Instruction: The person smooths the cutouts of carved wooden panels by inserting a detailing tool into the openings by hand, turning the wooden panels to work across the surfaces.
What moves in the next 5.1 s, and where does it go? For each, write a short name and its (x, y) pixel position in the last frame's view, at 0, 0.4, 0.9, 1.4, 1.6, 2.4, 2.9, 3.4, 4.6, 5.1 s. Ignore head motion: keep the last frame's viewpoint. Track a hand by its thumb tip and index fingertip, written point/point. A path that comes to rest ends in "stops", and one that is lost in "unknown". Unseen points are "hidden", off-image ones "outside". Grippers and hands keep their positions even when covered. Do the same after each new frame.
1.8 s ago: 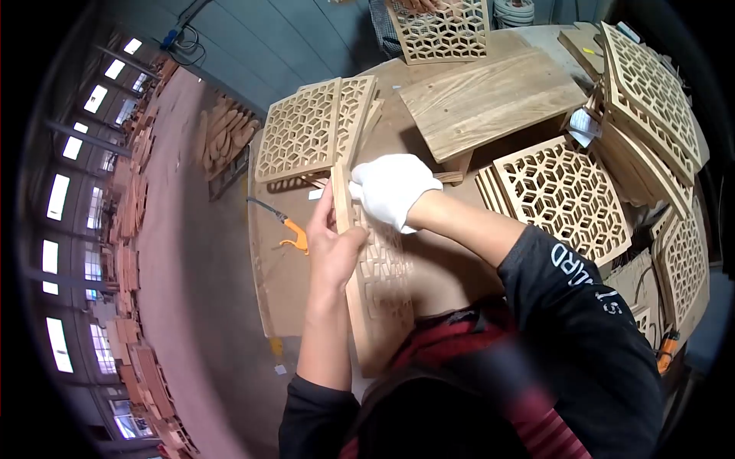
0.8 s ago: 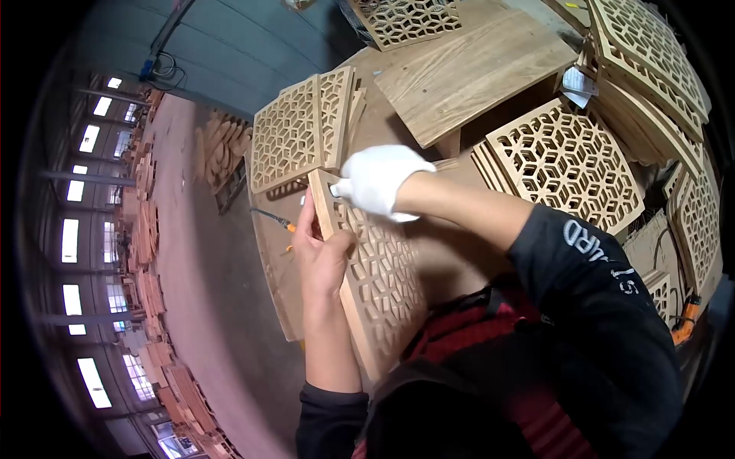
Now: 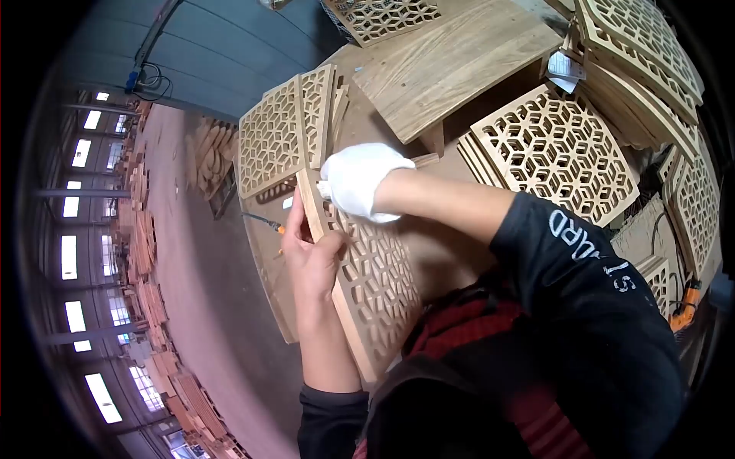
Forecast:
carved wooden lattice panel: (367, 275) (365, 274) (349, 273) (332, 277) (330, 292) (327, 300) (321, 306) (325, 303) (331, 298) (335, 288)
white-tipped wooden sanding stick: (325, 189) (329, 192) (393, 195) (411, 209) (394, 221) (306, 245) (299, 249) (301, 238) (304, 239) (310, 224)
left hand: (340, 234)/(310, 181) (336, 236)/(307, 184) (308, 245)/(284, 197) (280, 280)/(257, 236) (288, 284)/(267, 228) (312, 284)/(278, 230) (303, 286)/(271, 231) (307, 284)/(277, 228) (306, 279)/(278, 226) (316, 261)/(268, 218)
right hand: (324, 188)/(344, 190) (333, 200)/(349, 193) (392, 205)/(420, 200) (417, 212)/(435, 220) (399, 226)/(414, 229) (332, 261)/(329, 247) (324, 254)/(318, 250) (323, 247)/(322, 242) (330, 247)/(324, 242) (319, 228)/(329, 223)

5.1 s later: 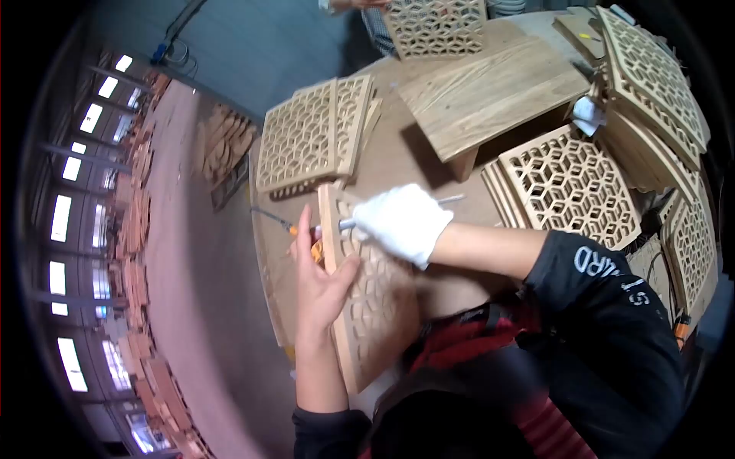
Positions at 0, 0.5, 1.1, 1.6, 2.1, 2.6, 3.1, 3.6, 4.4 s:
carved wooden lattice panel: (369, 289) (380, 277) (393, 284) (374, 291) (367, 297) (379, 298) (386, 292) (384, 282) (394, 284)
white-tipped wooden sanding stick: (351, 223) (364, 208) (357, 224) (351, 238) (347, 234) (346, 230) (354, 228) (366, 214) (357, 219)
left hand: (354, 260)/(308, 210) (346, 180)/(336, 172) (333, 193)/(325, 202) (328, 194)/(328, 197) (315, 201)/(327, 198) (328, 193)/(341, 199) (333, 188)/(343, 196) (329, 187)/(341, 196) (339, 181)/(350, 191)
right hand: (361, 228)/(369, 224) (380, 206)/(384, 204) (378, 231)/(380, 227) (363, 239)/(374, 238) (369, 236)/(379, 232) (363, 230)/(371, 231) (374, 228)/(380, 226) (388, 214)/(399, 211) (379, 219)/(388, 217)

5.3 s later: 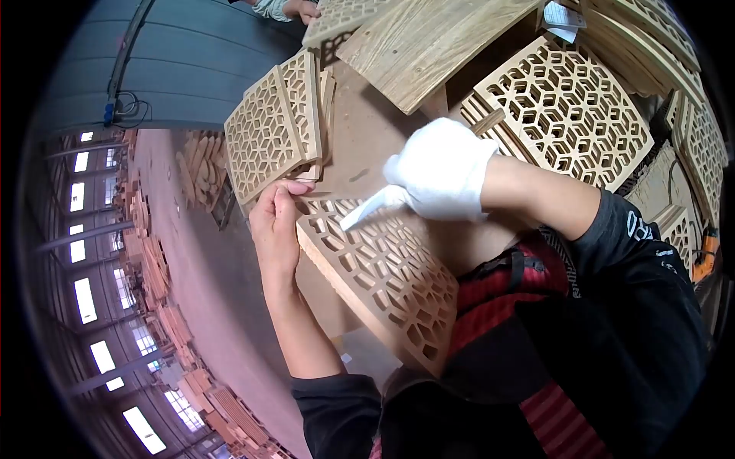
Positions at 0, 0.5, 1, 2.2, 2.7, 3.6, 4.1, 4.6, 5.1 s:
carved wooden lattice panel: (385, 273) (385, 273) (384, 276) (376, 286) (377, 288) (336, 275) (297, 276) (293, 277) (294, 284)
white-tipped wooden sanding stick: (377, 203) (334, 211) (315, 213) (321, 189) (312, 211) (363, 185) (371, 235) (313, 232) (310, 231)
left hand: (282, 187)/(304, 188) (284, 186)/(305, 187) (285, 186)/(302, 190) (300, 201)/(293, 183) (298, 205)/(302, 210) (301, 282)/(248, 225) (273, 294)/(258, 228) (286, 254)/(262, 241) (293, 258)/(267, 258)
right hand: (405, 193)/(423, 186) (360, 207)/(370, 202) (329, 217)/(342, 208) (331, 197)/(342, 210) (324, 217)/(343, 213) (365, 198)/(372, 203) (372, 245)/(390, 253) (318, 242)/(333, 238) (315, 241)/(326, 233)

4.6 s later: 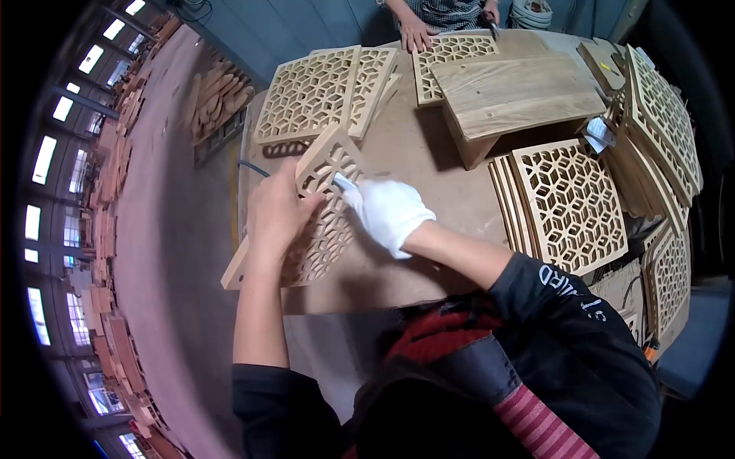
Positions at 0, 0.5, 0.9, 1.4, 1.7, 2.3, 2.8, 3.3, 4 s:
white-tipped wooden sanding stick: (350, 189) (343, 189) (345, 194) (352, 164) (341, 159) (338, 163) (333, 164) (347, 195) (336, 208)
left hand: (315, 195)/(299, 171) (322, 201)/(298, 187) (315, 198)/(294, 179) (312, 195)/(291, 174) (316, 200)/(296, 182) (311, 193)/(288, 175) stops
right hand: (354, 199)/(362, 205) (345, 198)/(354, 199) (345, 203)/(357, 206) (357, 179)/(380, 185) (347, 170)/(358, 173) (349, 178)/(363, 182) (340, 175)/(354, 175) (345, 207)/(366, 212) (319, 199)/(336, 231)

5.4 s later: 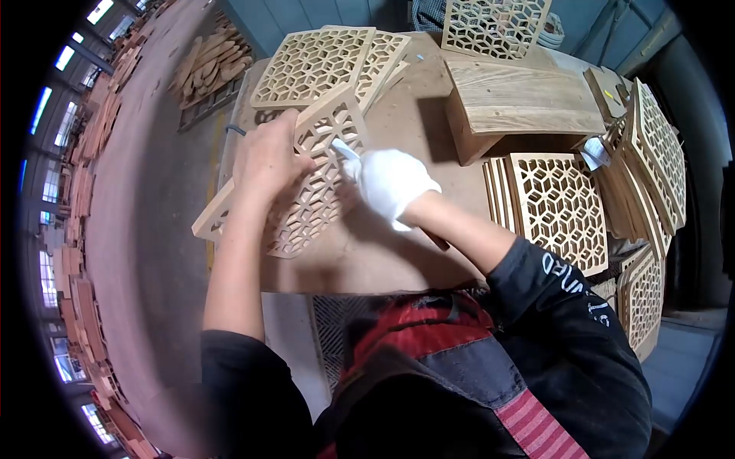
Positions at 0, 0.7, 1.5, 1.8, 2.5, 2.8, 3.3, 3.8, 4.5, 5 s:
carved wooden lattice panel: (301, 184) (299, 185) (305, 190) (309, 190) (309, 194) (304, 195) (305, 187) (314, 179) (311, 176) (319, 186)
white-tipped wooden sanding stick: (350, 157) (359, 189) (345, 193) (350, 197) (347, 197) (352, 199) (351, 195) (378, 191) (355, 161) (367, 183)
left hand: (308, 165)/(295, 128) (308, 163)/(289, 132) (315, 173)/(300, 138) (317, 176)/(299, 142) (316, 173)/(309, 141) (321, 177)/(304, 145) (318, 173)/(305, 134) (312, 165)/(306, 126) (311, 163)/(299, 130) (323, 175)/(324, 144)
right hand: (355, 176)/(363, 181) (361, 199)/(375, 208) (324, 155)/(331, 183) (326, 155)/(335, 187) (331, 159)/(334, 186) (334, 165)/(340, 200) (338, 175)/(348, 210) (373, 181)/(377, 212) (356, 179)/(367, 184) (362, 195)/(365, 196)

